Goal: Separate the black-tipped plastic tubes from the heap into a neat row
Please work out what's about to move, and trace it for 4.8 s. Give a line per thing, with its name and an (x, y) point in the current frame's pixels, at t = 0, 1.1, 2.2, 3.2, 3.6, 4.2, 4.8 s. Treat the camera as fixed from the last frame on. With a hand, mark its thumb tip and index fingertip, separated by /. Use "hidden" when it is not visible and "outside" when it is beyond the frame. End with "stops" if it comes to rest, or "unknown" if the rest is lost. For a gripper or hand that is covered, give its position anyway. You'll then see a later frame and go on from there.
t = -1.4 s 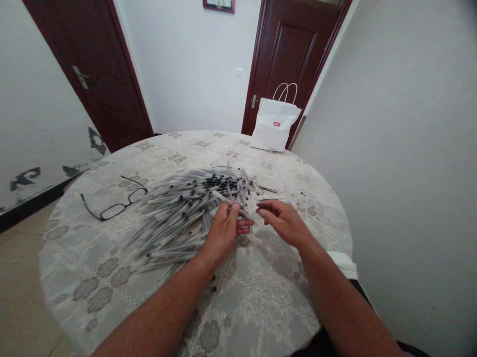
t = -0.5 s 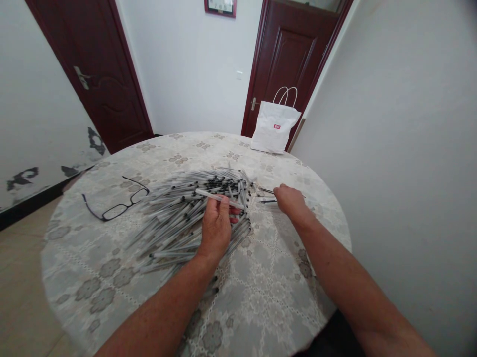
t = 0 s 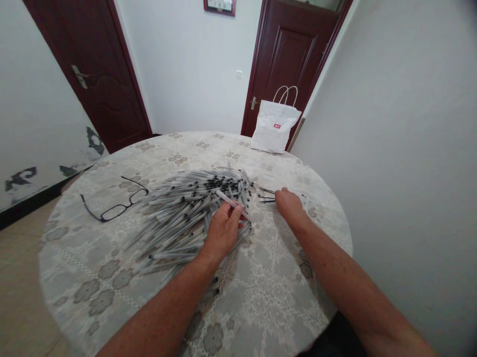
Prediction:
translucent pen tube: (231, 203) (264, 220) (283, 196) (277, 210) hidden hidden hidden
translucent pen tube: hidden hidden hidden hidden hidden (244, 224) (255, 219)
left hand: (243, 206)/(245, 210) (263, 227)/(263, 238) (256, 220)/(257, 230) (247, 235)/(246, 230) (242, 241)/(243, 237) (244, 240)/(243, 239) (256, 222)/(254, 230)
right hand: (282, 199)/(279, 199) (269, 209)/(265, 211) (282, 179)/(283, 169) (283, 216)/(276, 212) (280, 214)/(275, 212) (277, 211)/(272, 210) (272, 207)/(265, 205)

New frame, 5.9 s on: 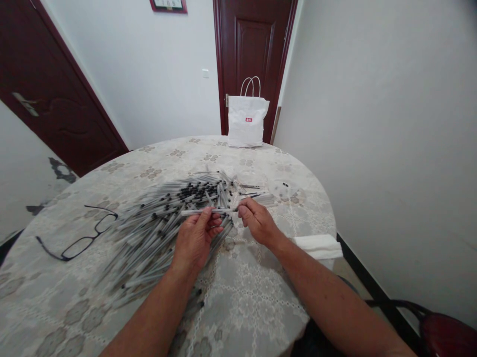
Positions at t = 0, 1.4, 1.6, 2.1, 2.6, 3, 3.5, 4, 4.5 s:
translucent pen tube: (209, 211) (206, 212) (208, 213) (206, 213) (196, 211) (205, 215) (231, 243) (227, 234) (190, 223)
thin black ink refill: hidden hidden hidden hidden hidden hidden (226, 288) (205, 292) (206, 250)
small black pen tip: hidden (234, 212) (236, 213) (241, 241) (242, 235) (278, 178) hidden hidden hidden
left hand: (212, 209)/(215, 211) (213, 209)/(217, 210) (213, 209)/(217, 210) (211, 209)/(214, 211) (204, 207)/(208, 207) (214, 211)/(221, 217) (234, 235)/(241, 246) (235, 232)/(233, 245) (190, 211)/(198, 210)
right hand: (239, 210)/(237, 213) (238, 212)/(236, 200) (238, 209)/(236, 219) (237, 218)/(236, 220) (248, 237)/(244, 240) (278, 180)/(277, 174) (233, 214)/(234, 218) (231, 216)/(231, 218) (214, 258)/(216, 261)

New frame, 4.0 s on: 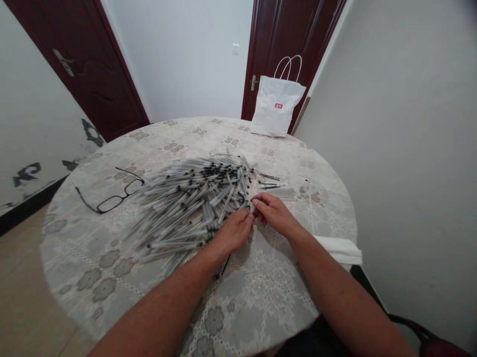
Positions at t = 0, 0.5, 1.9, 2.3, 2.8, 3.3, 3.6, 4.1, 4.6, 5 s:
translucent pen tube: (247, 217) (215, 199) (250, 205) (251, 204) (243, 227) (241, 203) (250, 205) (283, 202) (278, 200) hidden
thin black ink refill: (225, 266) (229, 228) (253, 205) (258, 209) (269, 177) (269, 183) stops
left hand: (255, 217)/(252, 229) (217, 188)/(223, 188) (256, 207)/(260, 219) (255, 205)/(258, 218) (247, 201)/(253, 203) (245, 197)/(243, 196) (241, 196)/(243, 200) (241, 222)/(241, 224) (237, 225)/(239, 226) (242, 223)/(240, 222)
right hand: (252, 200)/(251, 203) (234, 236)/(236, 240) (255, 202)/(252, 204) (257, 200)/(254, 201) (273, 183)/(269, 183) (248, 209)/(245, 208) (262, 212)/(256, 208) (291, 204)/(286, 201) (283, 201)/(280, 200) (281, 196)/(276, 195)

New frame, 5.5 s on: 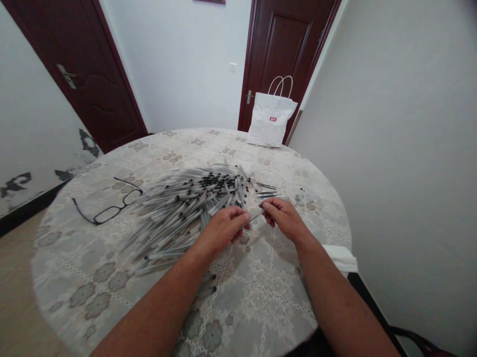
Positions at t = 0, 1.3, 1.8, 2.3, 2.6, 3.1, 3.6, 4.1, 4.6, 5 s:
translucent pen tube: (253, 217) (228, 202) (227, 201) (225, 201) (225, 201) (224, 201) (223, 200) (222, 201) (226, 201) (226, 199)
small black pen tip: hidden hidden hidden hidden hidden (249, 212) (248, 212) (254, 210) (303, 190) (302, 188)
left hand: (251, 215)/(251, 220) (239, 201)/(242, 208) (240, 200)/(243, 207) (239, 199)/(241, 205) (239, 200)/(240, 205) (238, 200)/(240, 205) (238, 199)/(240, 204) (229, 197)/(230, 202) (236, 201)/(237, 207) (241, 204)/(242, 209)
right hand: (263, 205)/(260, 209) (254, 211)/(254, 222) (255, 211)/(253, 224) (255, 210)/(253, 222) (256, 210)/(249, 214) (251, 213)/(249, 215) (252, 213)/(251, 199) (253, 212)/(251, 210) (309, 187)/(318, 173) (248, 218)/(242, 214)

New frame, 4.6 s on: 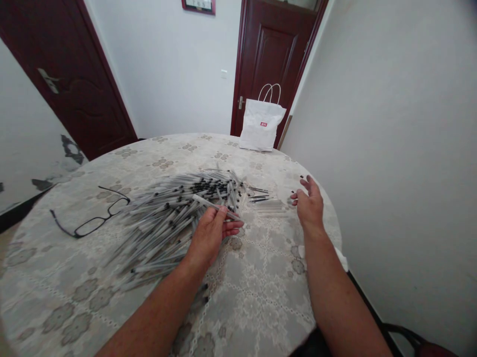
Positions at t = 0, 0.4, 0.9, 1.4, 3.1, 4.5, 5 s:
translucent pen tube: (217, 207) (218, 206) (208, 201) (216, 203) (244, 216) (274, 218) (271, 216)
thin black ink refill: hidden (237, 219) (258, 204) stops
left hand: (227, 207)/(229, 214) (233, 210)/(234, 215) (220, 203)/(223, 208) (229, 212)/(231, 212) (231, 220)/(236, 229) (226, 227)/(226, 227) (226, 236)/(224, 237)
right hand: (299, 190)/(307, 176) (240, 224)/(234, 220) (270, 204)/(268, 206) (273, 198)/(271, 199) (257, 215)/(253, 218) (282, 221)/(277, 219) (277, 216)/(274, 216)

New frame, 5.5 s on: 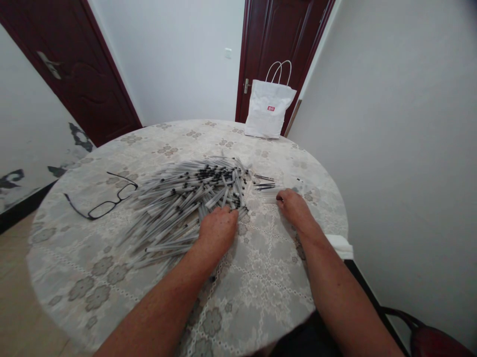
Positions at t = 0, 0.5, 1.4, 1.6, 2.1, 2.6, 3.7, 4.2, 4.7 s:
translucent pen tube: hidden (242, 221) (229, 197) (226, 196) stops
left hand: (234, 224)/(234, 224) (235, 228)/(235, 228) (243, 198)/(245, 200) (238, 194)/(240, 197) (237, 193)/(239, 200) (236, 192)/(237, 199) stops
right hand: (281, 200)/(277, 200) (273, 198)/(269, 198) (255, 199)/(252, 208) (261, 194)/(255, 209) (253, 202)/(253, 214) (254, 201)/(252, 214) (253, 202)/(248, 205) (253, 201)/(251, 210) (249, 205)/(248, 205)

